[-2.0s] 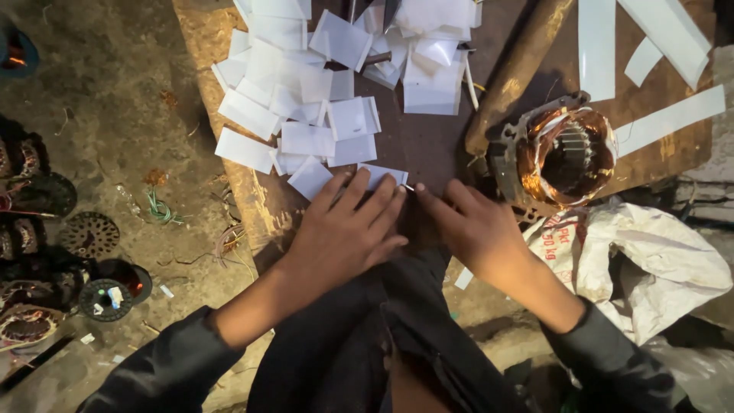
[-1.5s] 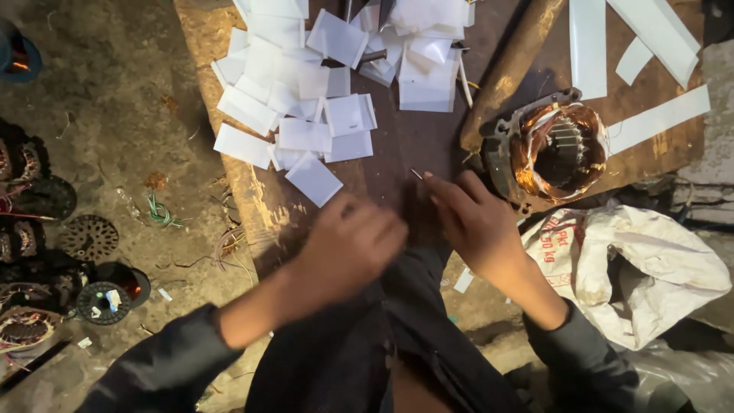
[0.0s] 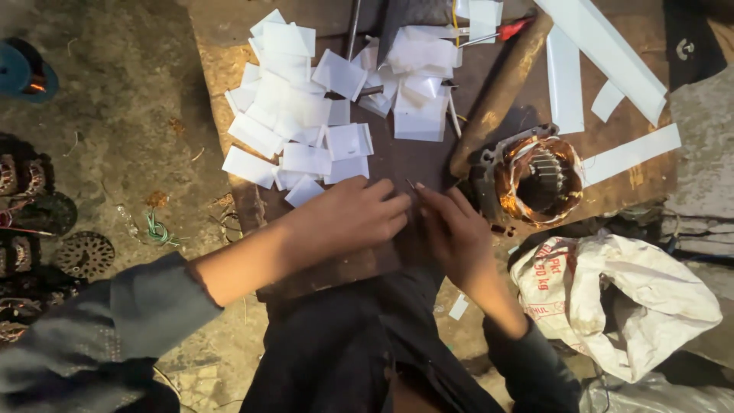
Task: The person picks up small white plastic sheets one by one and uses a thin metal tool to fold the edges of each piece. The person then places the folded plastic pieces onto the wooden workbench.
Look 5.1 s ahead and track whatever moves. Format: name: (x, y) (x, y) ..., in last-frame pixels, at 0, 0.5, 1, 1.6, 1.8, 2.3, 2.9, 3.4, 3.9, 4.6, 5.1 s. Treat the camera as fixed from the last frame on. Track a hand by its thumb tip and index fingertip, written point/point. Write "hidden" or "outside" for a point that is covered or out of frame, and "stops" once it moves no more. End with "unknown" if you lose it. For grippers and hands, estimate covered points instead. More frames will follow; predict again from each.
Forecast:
thin metal tool: (411, 184) (415, 186) (411, 188) (412, 191) (410, 192) (412, 192) (400, 209) (398, 214) (412, 199) (408, 198) (397, 212)
small white plastic sheet: hidden (402, 186) (393, 179) (382, 194) (379, 190) (375, 187) (373, 180) (368, 196) (368, 241) (365, 195) (367, 191)
left hand: (375, 225)/(386, 217) (359, 221)/(378, 210) (366, 246)/(383, 207) (372, 249)/(377, 211) (385, 254)/(393, 209) (387, 246)/(385, 208) (384, 248)/(382, 202) (392, 266)/(383, 210) (380, 274)/(382, 263) (368, 242)/(384, 214) (371, 249)/(383, 214)
right hand: (426, 211)/(420, 187) (427, 211)/(424, 189) (423, 211)/(421, 189) (426, 214)/(422, 191) (424, 214)/(421, 192) (427, 217)/(422, 193) (426, 237)/(412, 209) (432, 241)/(413, 205) (432, 228)/(422, 203) (430, 226)/(422, 201) (428, 238)/(408, 211)

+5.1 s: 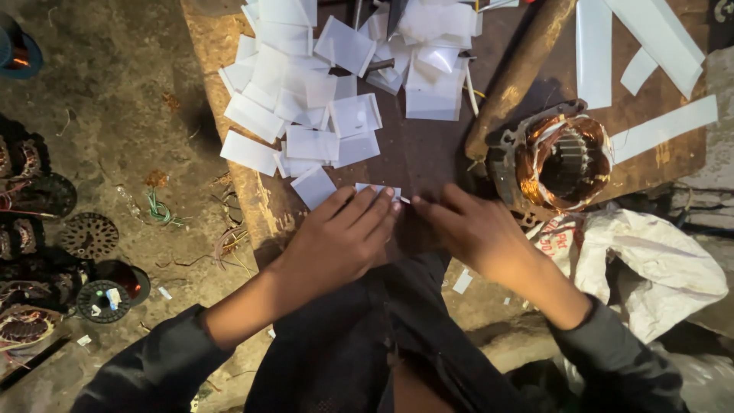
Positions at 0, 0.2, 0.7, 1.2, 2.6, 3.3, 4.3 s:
thin metal tool: (405, 200) (409, 188) (418, 188) (451, 180) hidden (436, 170) (405, 171)
small white plastic sheet: (378, 193) (375, 192) (360, 159) (345, 125) (357, 126) stops
small white plastic sheet: hidden hidden hidden hidden (399, 173) hidden (380, 170)
left hand: (378, 240)/(390, 203) (379, 237)/(391, 199) (378, 230)/(394, 214) (379, 173)/(387, 141) (381, 191)/(394, 173) (381, 192)/(408, 165) (384, 215)/(389, 182)
right hand: (437, 226)/(417, 198) (441, 221)/(421, 191) (433, 219)/(427, 197) (451, 212)/(453, 190) (454, 202)/(455, 182) (445, 198)/(445, 177) (430, 212)/(412, 178)

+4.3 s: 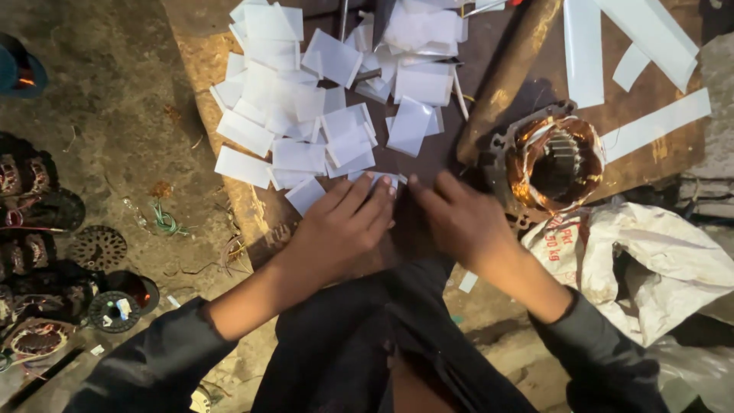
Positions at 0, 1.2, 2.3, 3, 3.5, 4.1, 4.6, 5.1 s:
thin metal tool: (404, 179) (404, 182) (426, 173) (419, 173) (410, 193) (401, 181) (410, 191) (397, 210)
small white plastic sheet: (376, 180) (376, 182) (349, 152) stops
small white plastic sheet: hidden hidden hidden (382, 199) (385, 196) (368, 192) (369, 195) (370, 198)
left hand: (383, 223)/(388, 190) (367, 216)/(379, 189) (372, 221)/(376, 218) (376, 244)/(395, 206) (377, 223)/(392, 196) (390, 258)/(386, 203) (382, 242)/(387, 224) (365, 241)/(379, 207)
right hand: (430, 219)/(410, 185) (433, 213)/(420, 185) (438, 201)/(434, 179) (431, 201)/(428, 181) (438, 222)/(424, 193) (436, 222)/(413, 182) (436, 220)/(424, 193) (436, 242)/(409, 210)

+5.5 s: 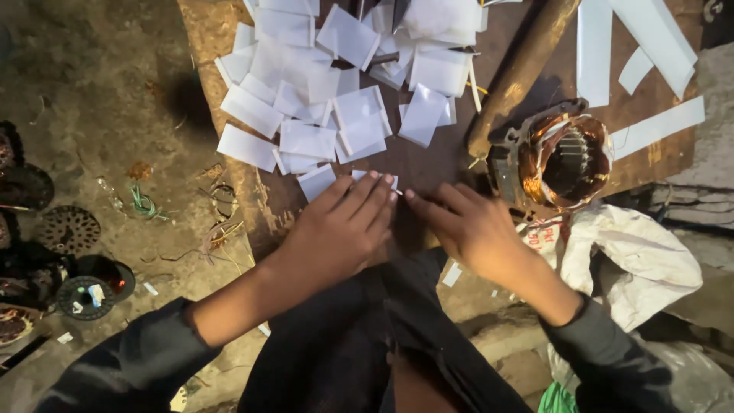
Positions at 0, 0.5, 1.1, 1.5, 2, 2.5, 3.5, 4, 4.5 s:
thin metal tool: (399, 192) (439, 178) (443, 176) (445, 175) (447, 173) (409, 192) (412, 178) (402, 187) (398, 184)
small white plastic sheet: (375, 180) (354, 125) hidden hidden hidden hidden hidden hidden hidden
small white plastic sheet: (422, 115) (422, 115) (440, 114) (420, 145) (392, 188) (383, 183) (377, 175) (373, 171) (369, 174)
small white plastic sheet: hidden hidden (451, 124) (451, 148) (436, 141) stops
left hand: (379, 236)/(386, 192) (397, 207)/(372, 141) (440, 137)/(420, 83) (429, 151)/(443, 123) (362, 221)/(388, 192) (382, 228)/(396, 187) (388, 237)/(396, 213) (379, 224)/(388, 187) (390, 235)/(385, 188)
right hand: (437, 223)/(414, 190) (443, 210)/(440, 187) (461, 203)/(467, 181) (460, 202)/(466, 181) (457, 199)/(459, 178) (450, 218)/(429, 191) (440, 206)/(423, 178) (438, 212)/(418, 182) (439, 212)/(415, 174)

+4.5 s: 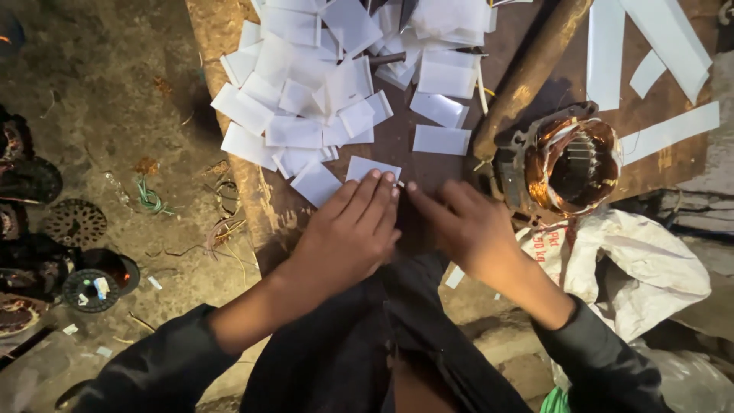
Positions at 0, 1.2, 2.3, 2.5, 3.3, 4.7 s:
thin metal tool: (401, 184) (431, 166) (408, 162) (413, 165) (412, 206) hidden
small white plastic sheet: (315, 184) hidden (340, 184) (342, 197) (342, 197) hidden
small white plastic sheet: (373, 172) (379, 176) (380, 174) (389, 216) (391, 195) hidden
left hand: (392, 234)/(389, 187) (397, 230)/(402, 186) (399, 255)/(391, 192) (386, 273)/(396, 231) (386, 239)/(401, 207) (350, 171)/(367, 145)
right hand: (442, 212)/(420, 174) (446, 197)/(442, 170) (439, 206)/(416, 165) (437, 201)/(421, 168) (450, 238)/(425, 205) (472, 220)/(485, 199)

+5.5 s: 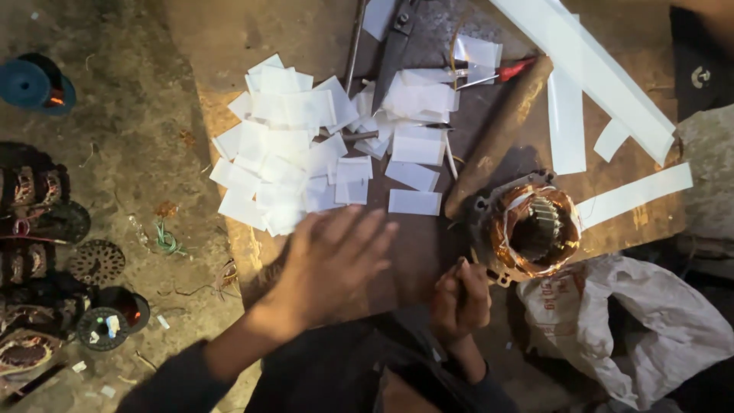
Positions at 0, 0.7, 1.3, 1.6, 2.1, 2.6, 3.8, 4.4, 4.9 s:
thin metal tool: hidden (403, 213) (390, 201) (387, 200) (393, 201) (377, 214) (397, 207) (386, 233) (397, 226)
small white plastic sheet: (414, 202) (364, 210) (360, 205) (357, 209) (354, 211) (351, 214) (362, 183) stops
left hand: (382, 261)/(383, 221) (384, 258)/(381, 219) (376, 254)/(376, 215) (382, 292)/(373, 219) (365, 246)/(370, 232) (348, 252)/(366, 221) (340, 248)/(362, 234) (352, 258)/(370, 230) (381, 312)/(377, 252)
right hand: (453, 278)/(464, 262) (414, 245)/(409, 218) (417, 239)/(396, 205) (417, 248)/(393, 205) (409, 229)/(401, 203) (408, 253)/(382, 214) (414, 240)/(406, 215) (419, 270)/(395, 230) (426, 271)/(403, 229)

